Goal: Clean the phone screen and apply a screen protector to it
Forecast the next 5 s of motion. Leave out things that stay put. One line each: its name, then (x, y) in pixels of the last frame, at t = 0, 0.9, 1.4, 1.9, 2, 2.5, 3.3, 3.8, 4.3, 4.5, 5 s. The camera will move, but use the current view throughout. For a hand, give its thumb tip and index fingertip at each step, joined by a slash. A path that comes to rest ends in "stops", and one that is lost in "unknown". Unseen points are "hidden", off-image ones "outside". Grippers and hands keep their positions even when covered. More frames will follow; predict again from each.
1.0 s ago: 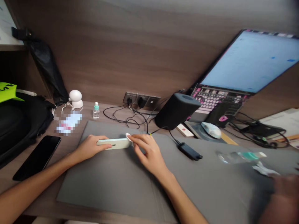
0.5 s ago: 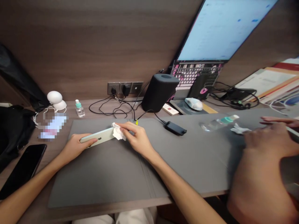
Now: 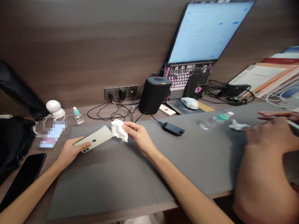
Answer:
light green iPhone: (93, 139) (87, 148) (73, 156) (75, 144) (74, 143) (65, 152) (86, 142) (92, 140) (100, 141) (101, 143) (110, 146)
crumpled white tissue: (119, 130) (108, 145) (72, 136) (107, 142) (108, 139) (80, 143) (113, 144) (119, 151) (129, 141) (125, 133) (116, 130)
left hand: (92, 143)/(91, 141) (94, 152)/(99, 147) (94, 154)/(98, 147) (86, 144)/(89, 137) (84, 143)/(86, 138) (88, 155)/(92, 146) (88, 147)/(84, 141) (84, 137)/(86, 131) (96, 145)/(97, 141) (92, 147)/(99, 143) (95, 153)/(103, 151)
right hand: (122, 127)/(119, 126) (114, 141)/(110, 138) (88, 150)/(60, 148) (113, 138)/(105, 138) (114, 135)/(107, 133) (97, 163)/(76, 154) (118, 138)/(108, 138) (108, 146)/(107, 144) (119, 133)/(116, 129) (126, 129)/(117, 122) (123, 126)/(118, 126)

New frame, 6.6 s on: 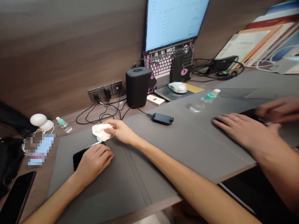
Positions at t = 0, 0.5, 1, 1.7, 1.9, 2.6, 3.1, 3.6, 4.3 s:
crumpled white tissue: (102, 132) (101, 142) (101, 142) (100, 139) (101, 138) (105, 135) (100, 139) (100, 142) (102, 151)
left hand: (111, 157)/(112, 158) (97, 141)/(96, 142) (99, 141)/(98, 131) (94, 139)/(95, 142) (94, 141)/(95, 146) (98, 144)/(102, 141) (94, 138)/(92, 141) (87, 136)/(89, 136) (90, 139)/(93, 142)
right hand: (105, 132)/(100, 128) (100, 142)/(96, 139) (102, 140)/(96, 139) (98, 131)/(96, 139) (97, 134)/(97, 140) (102, 137)/(100, 133) (94, 140)/(94, 133) (104, 148)/(95, 146) (112, 163)/(93, 156)

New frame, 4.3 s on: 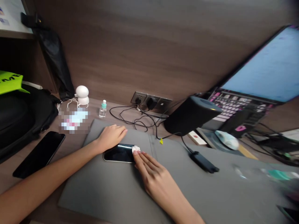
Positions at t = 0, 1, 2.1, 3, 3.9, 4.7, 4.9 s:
crumpled white tissue: (136, 150) (120, 150) (163, 125) (146, 134) (144, 138) stops
black phone cooler fan: (204, 162) (204, 162) (204, 162) (204, 162) hidden (195, 154) (194, 154)
left hand: (126, 131)/(124, 135) (121, 118)/(123, 132) (128, 132)/(123, 136) (128, 126)/(129, 119) (123, 128)/(124, 126) (122, 130)/(124, 131) (122, 129)/(123, 132)
right hand: (147, 169)/(134, 151) (127, 171)/(116, 154) (173, 125)/(160, 121) (146, 140)/(142, 136) (210, 142)/(197, 130) (194, 158)/(200, 152) (197, 158)/(196, 153)

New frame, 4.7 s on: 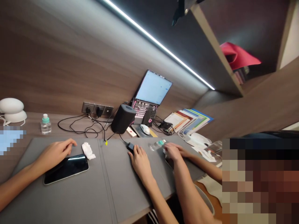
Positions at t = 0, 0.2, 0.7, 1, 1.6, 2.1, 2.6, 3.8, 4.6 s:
black phone cooler fan: (131, 148) (130, 148) (130, 150) (133, 149) (132, 150) (132, 152) (131, 156) stops
black cable with yellow tag: (107, 142) (107, 142) (107, 142) (107, 142) (107, 142) (107, 142) (103, 139) (105, 134) (104, 127)
left hand: (70, 146)/(74, 146) (70, 145)/(73, 147) (69, 145)/(73, 147) (71, 144)/(74, 146) (71, 144)/(74, 146) (68, 141)/(71, 141) (124, 160)/(125, 151) (121, 149)/(118, 149) (73, 100)/(74, 100)
right hand: (130, 151)/(133, 145) (131, 151)/(131, 147) (126, 151)/(130, 145) (132, 147)/(129, 147) (130, 150)/(130, 146) (130, 153)/(130, 144) (131, 158)/(137, 140) (132, 157)/(133, 143) (127, 159)/(126, 152)

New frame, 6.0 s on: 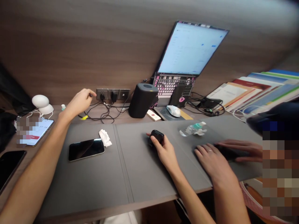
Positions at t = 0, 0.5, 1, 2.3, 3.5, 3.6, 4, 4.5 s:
crumpled white tissue: (105, 138) (105, 138) (105, 138) (105, 138) (105, 138) (105, 138) (110, 137) (111, 135)
black phone cooler fan: (157, 138) (153, 138) (150, 137) (92, 137) (93, 138) (92, 139) (74, 118) (89, 112)
black cable with yellow tag: (85, 118) (84, 110) (79, 123) stops
left hand: (89, 98)/(95, 97) (89, 117)/(97, 105) (116, 110)/(119, 107) (96, 144)/(98, 134) (93, 140)/(97, 134) (94, 140)/(97, 134) (78, 116)/(78, 114) (90, 115)/(90, 110)
right hand: (151, 136)/(150, 134) (150, 139)/(151, 135) (158, 141)/(153, 135) (102, 137)/(92, 131) (105, 135)/(93, 127) (107, 135)/(94, 127) (104, 129)/(104, 127) (104, 137)/(102, 134)

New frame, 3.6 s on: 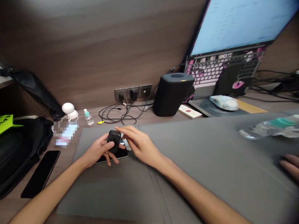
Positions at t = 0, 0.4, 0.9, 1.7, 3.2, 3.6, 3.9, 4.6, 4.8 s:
crumpled white tissue: (126, 144) (130, 139) (130, 137) (127, 138) (96, 159) (104, 149) (99, 151) (93, 158) (102, 156)
black phone cooler fan: (114, 141) (95, 120) (109, 113) (108, 120) stops
left hand: (115, 142)/(119, 135) (98, 118)/(98, 116) (110, 116)/(109, 111) (97, 136)/(99, 137) (105, 164)/(104, 158) (102, 148)/(101, 148) (102, 148)/(104, 145) (98, 144)/(104, 145) (98, 146)/(104, 147)
right hand: (129, 137)/(115, 129) (126, 130)/(126, 128) (126, 139)/(123, 135) (128, 137)/(122, 134) (106, 158)/(102, 160) (108, 149)/(105, 146) (112, 151)/(104, 155) (113, 156)/(99, 160) (119, 152)/(107, 159)

